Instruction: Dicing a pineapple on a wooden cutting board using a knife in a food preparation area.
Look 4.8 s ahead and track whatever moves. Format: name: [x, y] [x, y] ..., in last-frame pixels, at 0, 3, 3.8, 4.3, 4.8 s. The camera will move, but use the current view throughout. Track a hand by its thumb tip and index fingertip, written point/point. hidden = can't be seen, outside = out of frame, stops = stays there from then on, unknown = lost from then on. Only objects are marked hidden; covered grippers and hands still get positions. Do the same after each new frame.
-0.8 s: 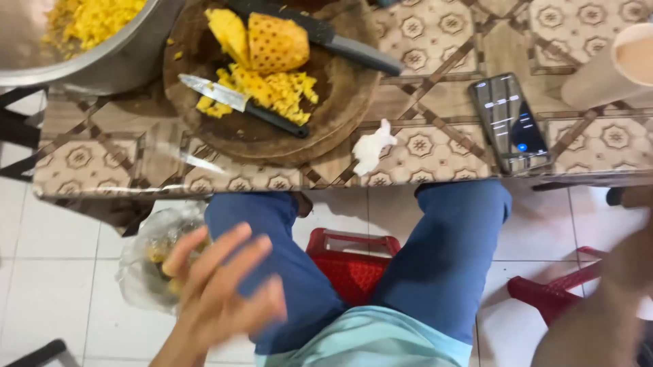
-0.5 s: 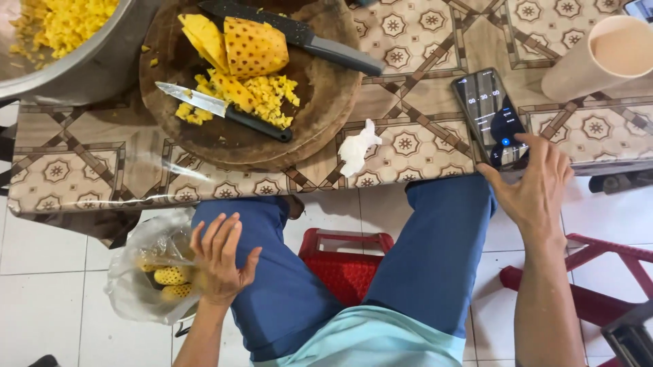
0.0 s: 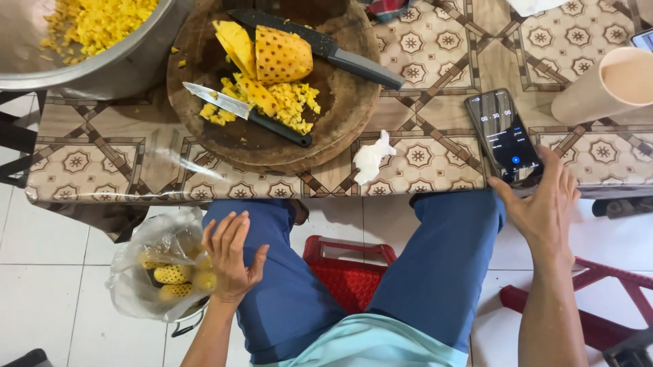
left hand: [266, 244]/[249, 223] [261, 233]/[242, 209] [254, 232]/[242, 210] [251, 228]/[238, 209] [249, 228]/[239, 209]

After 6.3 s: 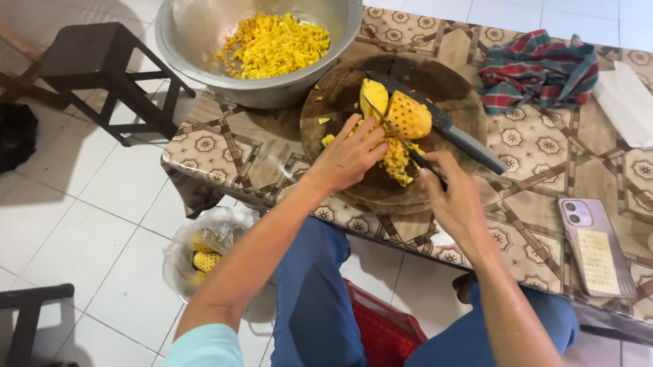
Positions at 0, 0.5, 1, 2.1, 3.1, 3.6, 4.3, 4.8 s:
small black-handled knife: [406, 146] [413, 151] [405, 153] [401, 162] [346, 176] [379, 157] [395, 148] [395, 171]
small pineapple slab: hidden hidden hidden hidden [328, 129] [360, 153] [363, 151] [372, 154]
small pile of diced pineapple: [396, 161] [396, 161] [396, 161] [396, 161] [396, 161] [398, 148] [394, 152] [401, 149]
left hand: [370, 152]/[384, 144] [369, 154]/[387, 147] [369, 149]/[382, 142] [378, 166]/[385, 162] [328, 137]/[329, 123] [359, 159]/[366, 156] [369, 171]/[362, 142] [374, 169]/[368, 146]
right hand: [420, 173]/[418, 161] [433, 177]/[427, 166] [427, 180]/[420, 169] [413, 187]/[414, 169] [362, 194]/[358, 182] [394, 175]/[393, 165] [402, 168]/[403, 151] [406, 197]/[406, 177]

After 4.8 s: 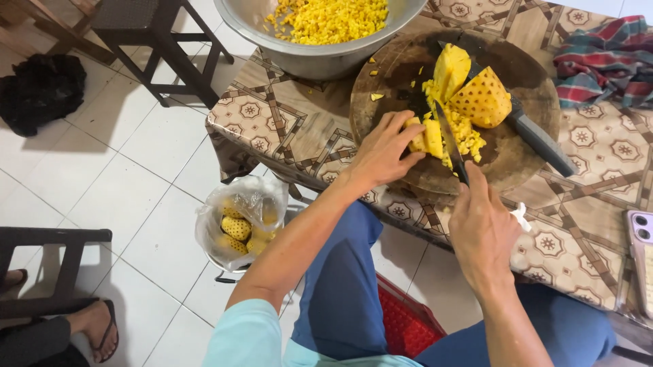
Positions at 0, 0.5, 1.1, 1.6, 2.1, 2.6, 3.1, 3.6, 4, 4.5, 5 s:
smartphone in lilac case: [643, 260] [643, 260] [643, 260] [643, 260] [643, 260] [643, 260] [643, 260] [643, 260] [643, 260] [643, 260] outside
small black-handled knife: [456, 158] [464, 169] [449, 172] [449, 173] [444, 161] [439, 165] [447, 165] [444, 161] [432, 157] [430, 139] [430, 139]
small pineapple slab: [425, 138] [430, 143] [425, 145] [428, 149] [431, 149] [433, 145] [400, 122] [416, 131] stops
left hand: [426, 155]/[423, 129] [440, 164]/[435, 131] [416, 144]/[418, 140] [415, 147]/[425, 136] [419, 143]/[431, 139] [416, 146]/[429, 139] [409, 146]/[410, 115] [418, 152]/[419, 113] [406, 128]/[408, 112] [414, 129]/[418, 128] [418, 129]/[423, 126]
right hand: [465, 188]/[468, 166] [466, 203]/[472, 181] [462, 204]/[461, 172] [469, 212]/[459, 177] [462, 198]/[450, 164] [454, 202]/[445, 170] [462, 204]/[463, 175] [463, 192]/[458, 164] [446, 194]/[447, 157] [553, 235]/[599, 212] outside

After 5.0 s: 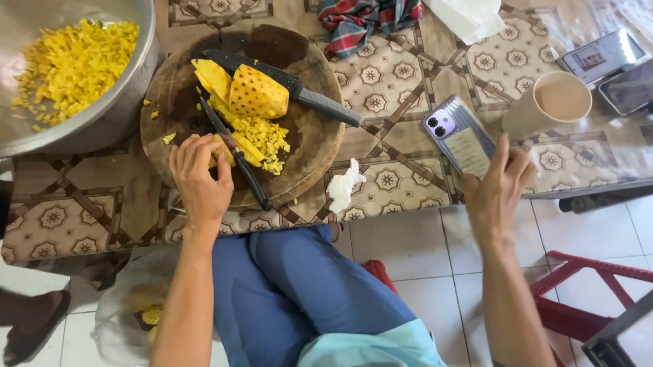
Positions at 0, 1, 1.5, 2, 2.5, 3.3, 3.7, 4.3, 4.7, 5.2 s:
smartphone in lilac case: [462, 141] [446, 145] [453, 158] stops
beige plastic cup: [545, 106] [545, 106] [545, 106] [529, 80] [489, 40] stops
left hand: [221, 153]/[222, 149] [221, 156]/[209, 139] [221, 155]/[203, 133] stops
right hand: [470, 176]/[505, 138] [432, 171]/[472, 146] [472, 141]/[540, 131] [510, 75]/[578, 38] [461, 39]/outside [498, 183]/[479, 177] [485, 182]/[465, 181] [504, 186]/[490, 172] [490, 186]/[474, 177] [473, 188]/[495, 169]

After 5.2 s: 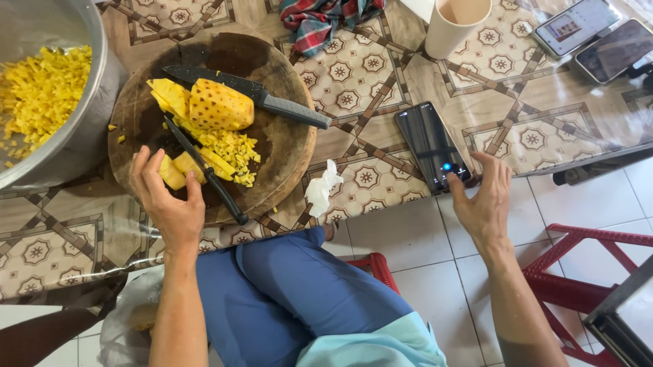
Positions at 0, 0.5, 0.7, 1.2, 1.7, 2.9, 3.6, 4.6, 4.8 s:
smartphone in lilac case: [432, 147] [432, 147] [432, 147] [436, 144] [433, 147] [441, 140] [477, 132] hidden hidden
small black-handled knife: [206, 170] [206, 170] [206, 170] [206, 170] [206, 170] [206, 170] [206, 170] [190, 172] [186, 195]
small pineapple slab: [182, 169] [180, 171] [180, 171] [179, 171] [179, 170] [181, 169] [177, 177] [192, 168] [205, 162]
left hand: [189, 170]/[163, 152] [189, 170]/[163, 152] [190, 170]/[161, 152] [188, 171]/[159, 153] [188, 170]/[160, 152] [189, 169]/[162, 152] [178, 177]/[158, 159] [206, 177]/[181, 155] [199, 164]/[197, 157]
right hand: [452, 177]/[472, 155] [422, 191]/[474, 154] [422, 190]/[474, 152] [433, 184]/[484, 153] [424, 189]/[474, 154] [434, 177]/[474, 162] [511, 168]/[520, 163] [224, 194]/[220, 169] [223, 212]/[211, 193]

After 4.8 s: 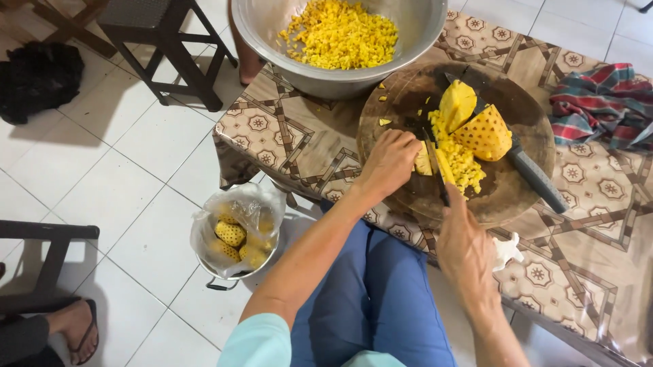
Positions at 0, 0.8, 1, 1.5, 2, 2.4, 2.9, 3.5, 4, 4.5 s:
small black-handled knife: [440, 179] [430, 174] [437, 187] [439, 188] [421, 176] [410, 177] [412, 186] [445, 198] [445, 194] [439, 191]
small pineapple slab: [422, 158] [424, 159] [425, 159] [421, 163] [405, 152] [406, 159] [407, 154] [413, 153] [409, 149] [418, 164]
left hand: [417, 156]/[420, 150] [414, 160]/[421, 149] [412, 160]/[421, 149] [410, 158]/[419, 150] [398, 143]/[398, 145] [400, 153]/[402, 152] [396, 157]/[400, 152] [412, 169]/[412, 145] [401, 160]/[402, 145] [409, 175]/[413, 162]
right hand: [453, 211]/[449, 191] [435, 214]/[432, 178] [447, 227]/[443, 193] [448, 219]/[444, 191] [430, 215]/[427, 185] [421, 215]/[417, 182] [422, 224]/[419, 189] [458, 237]/[456, 205] [455, 225]/[453, 196] [448, 230]/[444, 198]

